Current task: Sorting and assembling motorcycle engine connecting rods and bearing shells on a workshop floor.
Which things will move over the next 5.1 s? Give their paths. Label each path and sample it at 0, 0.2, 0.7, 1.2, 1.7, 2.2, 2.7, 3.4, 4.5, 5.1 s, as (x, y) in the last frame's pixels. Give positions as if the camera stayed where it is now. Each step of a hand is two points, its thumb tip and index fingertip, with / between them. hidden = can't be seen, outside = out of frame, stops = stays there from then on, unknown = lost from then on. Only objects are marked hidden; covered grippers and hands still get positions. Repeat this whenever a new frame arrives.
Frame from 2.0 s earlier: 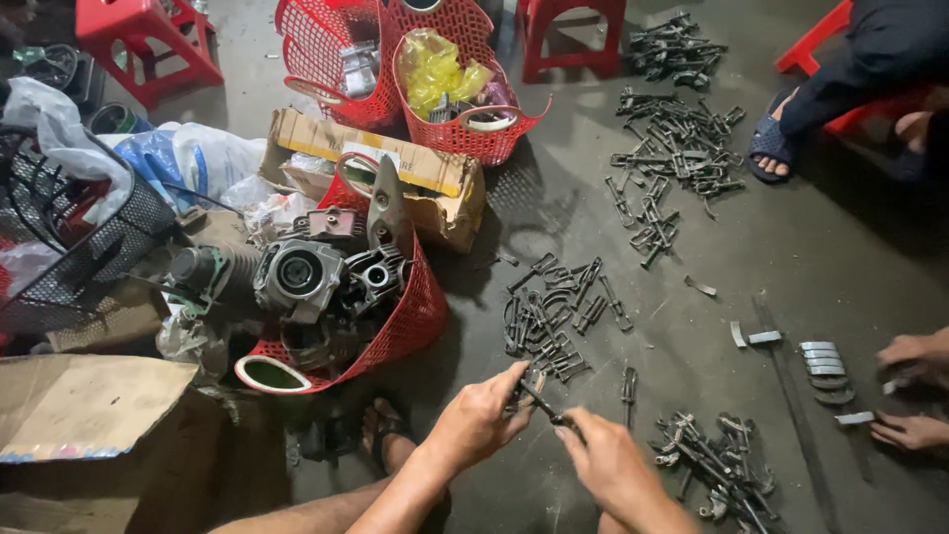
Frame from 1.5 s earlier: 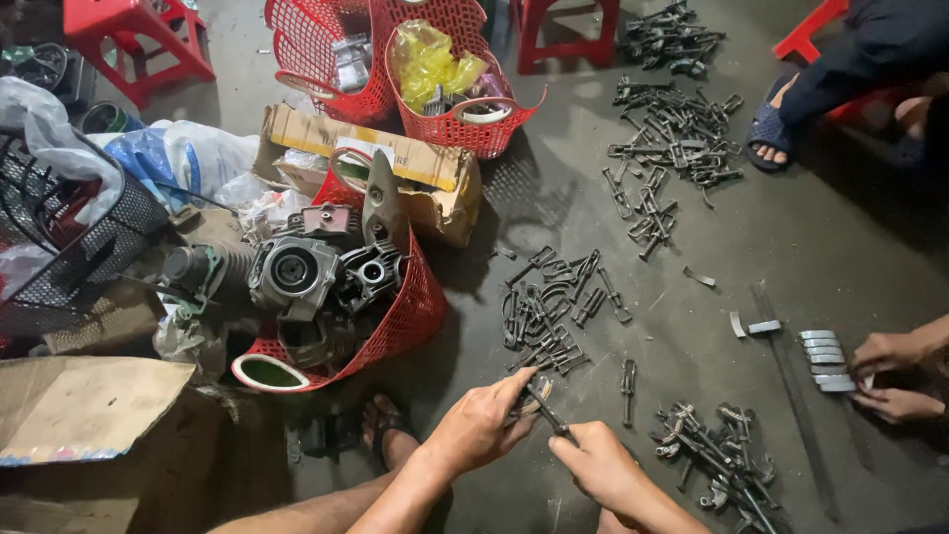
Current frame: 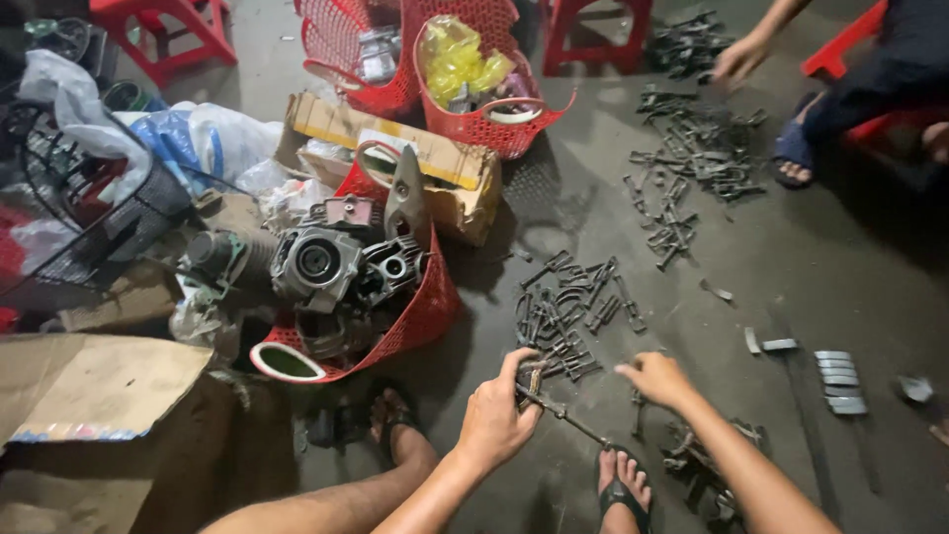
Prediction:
long screw clamp holding a curved shoe: (552, 406) (548, 406) (533, 377) (557, 386) (549, 403) (563, 427) (552, 406) (539, 393) (546, 382) (549, 391)
small dark loop clamp with bolt: (638, 412) (638, 412) (620, 390) hidden hidden hidden hidden outside (621, 442) (643, 454)
left hand: (537, 401)/(530, 348) (528, 395)/(526, 356) (518, 382)/(512, 336) (536, 392)/(535, 369) (526, 412)/(542, 400) (546, 440)/(564, 435) (538, 429)/(565, 411) (531, 400)/(536, 385) (521, 389)/(527, 360) (530, 398)/(531, 361)
right hand: (617, 369)/(634, 370) (638, 384)/(661, 385) (611, 364)/(615, 374) (598, 382)/(608, 376) (583, 404)/(599, 388) (595, 432)/(610, 418) (582, 405)/(599, 404) (575, 387)/(592, 386) (586, 362)/(574, 372) (592, 369)/(583, 396)

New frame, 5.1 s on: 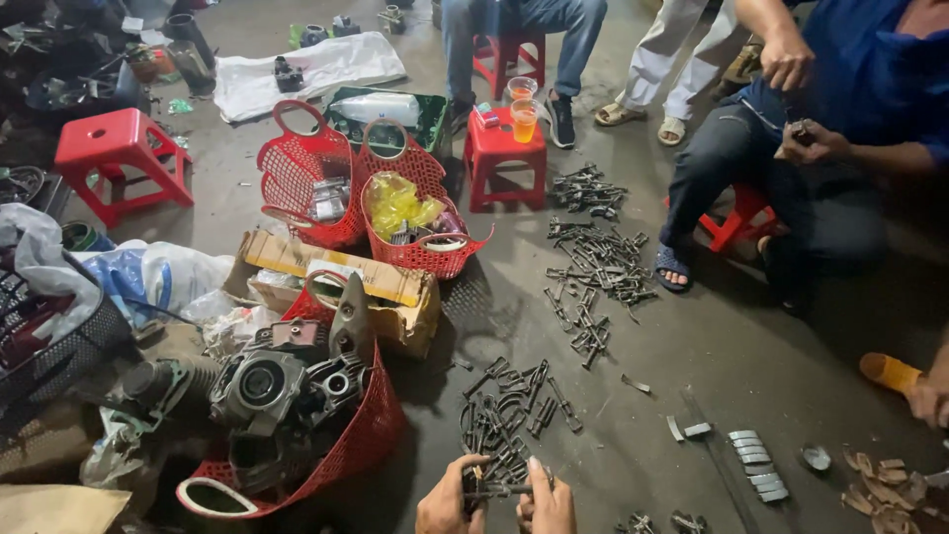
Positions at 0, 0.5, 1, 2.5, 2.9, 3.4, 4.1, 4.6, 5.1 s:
long screw clamp holding a curved shoe: (498, 488) (502, 513) (506, 531) (492, 495) (492, 485) (491, 489) (497, 480) (562, 458) (693, 527)
small dark loop clamp with bolt: (543, 481) (537, 507) (537, 529) (551, 503) (558, 500) (556, 502) (560, 509) (598, 448) (587, 487)
left hand: (479, 495)/(478, 455) (483, 506)/(484, 473) (487, 521)/(499, 491) (467, 494)/(472, 442) (464, 513)/(458, 409) (458, 512)/(455, 404) (458, 497)/(437, 404) (438, 516)/(438, 463) (459, 496)/(464, 472)
right hand: (537, 463)/(532, 492) (521, 513)/(527, 494) outside/(515, 529) (527, 492)/(527, 512) (535, 494)/(542, 516) (535, 494)/(540, 519) (528, 514)/(531, 508) (584, 465)/(595, 469) outside

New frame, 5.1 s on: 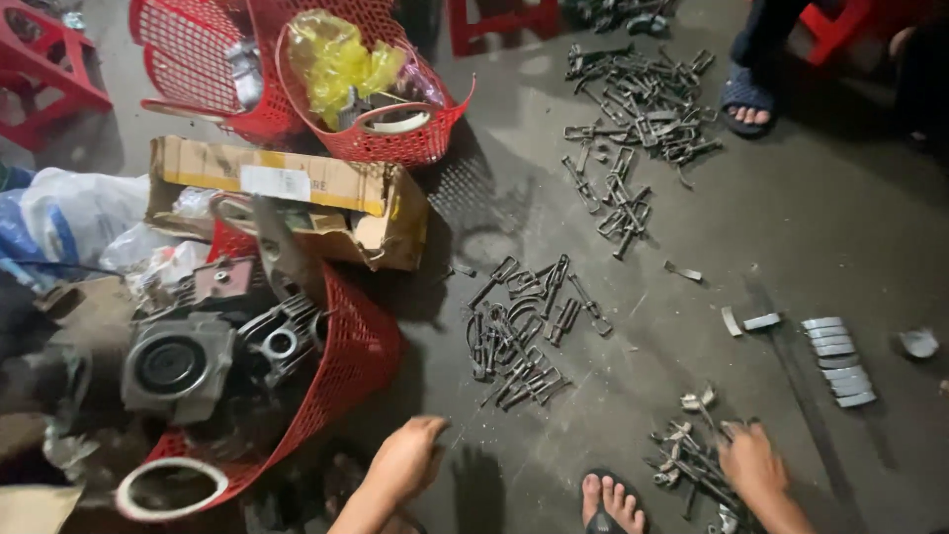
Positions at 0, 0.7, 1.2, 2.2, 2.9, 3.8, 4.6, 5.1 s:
long screw clamp holding a curved shoe: (709, 418) (679, 458) (679, 458) hidden hidden hidden hidden hidden
small dark loop clamp with bolt: (595, 410) (589, 437) stops
dark steel screw clamp with curved jaw: hidden hidden (481, 352) (541, 360) (551, 364) stops
curved silver shoe: (762, 320) (762, 320) (762, 320) (585, 366) stops
curved tan lining strip with gray face: (731, 320) (731, 320) (731, 320) (731, 320) (731, 320) (597, 364) (581, 367) (590, 360)
left hand: (442, 453)/(446, 422) (501, 379)/(512, 363) (484, 355)/(481, 351) (549, 361)/(547, 355) stops
right hand: (719, 442)/(735, 433) (667, 364)/(677, 359) (754, 314)/(753, 312) (595, 387)/(600, 377) (636, 361)/(646, 354) (603, 381)/(599, 388) (588, 370)/(588, 389) (663, 286)/(666, 263)

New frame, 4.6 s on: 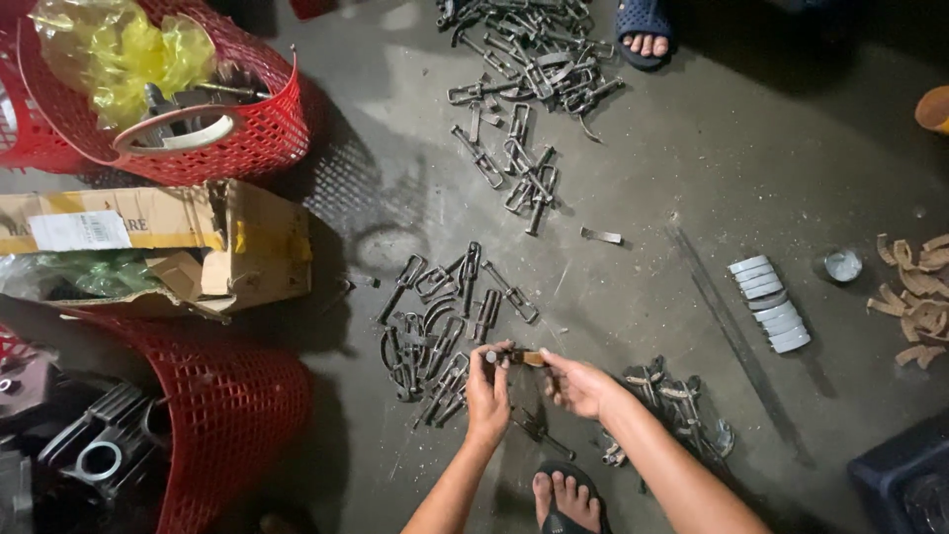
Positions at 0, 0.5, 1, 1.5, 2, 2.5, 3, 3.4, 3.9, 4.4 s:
dark steel screw clamp with curved jaw: (498, 357) (499, 357) (498, 356) (501, 354) (509, 356) (513, 355) (520, 364) (543, 375) (517, 418) outside
thin curved steel backing strip: (602, 236) (602, 236) (558, 342) (538, 356) (536, 360) (534, 357) (530, 359) (527, 360) hidden hidden
left hand: (504, 361)/(500, 349) (503, 359)/(501, 349) (505, 358)/(502, 347) (508, 356)/(504, 346) (517, 358)/(509, 344) (520, 361)/(514, 338) (526, 369)/(483, 324) (532, 369)/(508, 350) (513, 415)/(494, 389) outside
right hand: (544, 353)/(547, 373) (617, 249)/(617, 222) (574, 345)/(578, 335) (549, 367)/(551, 347) (540, 370)/(543, 350) (540, 373)/(541, 344) (529, 370)/(524, 353) (547, 383)/(550, 369) (552, 426)/(551, 398) outside

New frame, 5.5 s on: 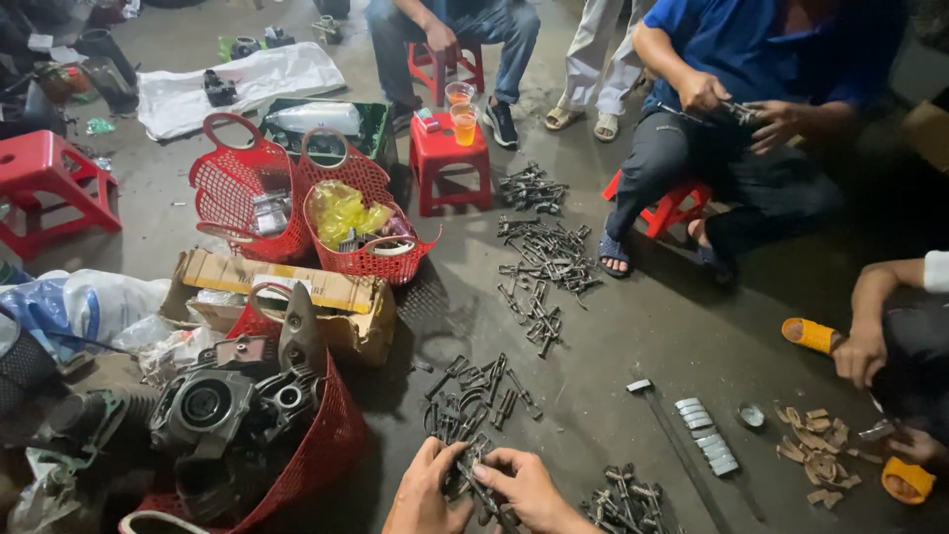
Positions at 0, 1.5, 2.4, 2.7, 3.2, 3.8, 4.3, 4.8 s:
dark steel screw clamp with curved jaw: (477, 482) (495, 498) stops
curved silver shoe: (474, 452) (479, 473) stops
left hand: (462, 494)/(462, 446) (473, 502)/(471, 452) (477, 501)/(472, 447) (478, 503)/(473, 447) (475, 503)/(473, 445) (460, 502)/(480, 456) (463, 502)/(482, 456) (477, 516)/(480, 453)

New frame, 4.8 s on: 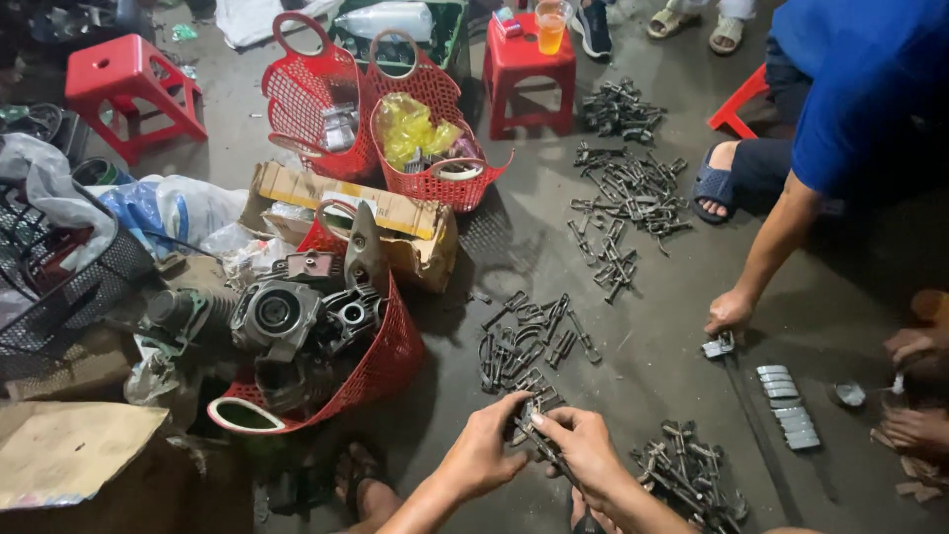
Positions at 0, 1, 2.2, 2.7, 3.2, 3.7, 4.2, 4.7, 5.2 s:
dark steel screw clamp with curved jaw: (541, 441) (510, 411) (512, 405) (509, 403) (516, 410) (540, 451) (541, 454) (528, 440) (531, 414)
curved silver shoe: (528, 417) (492, 394) (487, 389) (487, 388) (490, 393) (520, 427) (522, 431) (512, 418) (518, 405)
curved tan lining strip with gray face: hidden (491, 399) (489, 392) (488, 391) (493, 396) (522, 431) (524, 435) (515, 421) (519, 409)
thin curved steel backing strip: (531, 421) (496, 401) (492, 395) (492, 393) (496, 398) (525, 434) (527, 438) (518, 423) (522, 412)
left hand: (526, 455)/(534, 394) (494, 413)/(492, 362) (489, 405)/(485, 359) (489, 404)/(485, 360) (493, 410)/(490, 364) (516, 451)/(527, 397) (515, 452)/(527, 400) (506, 442)/(515, 393) (495, 424)/(490, 395)
right hand: (538, 417)/(535, 428) (538, 437)/(539, 428) (547, 420)/(546, 432) (541, 417)/(544, 423) (547, 415)/(548, 439) (542, 410)/(538, 422) (541, 411)/(540, 422) (537, 434)/(538, 454) (544, 428)/(545, 444)

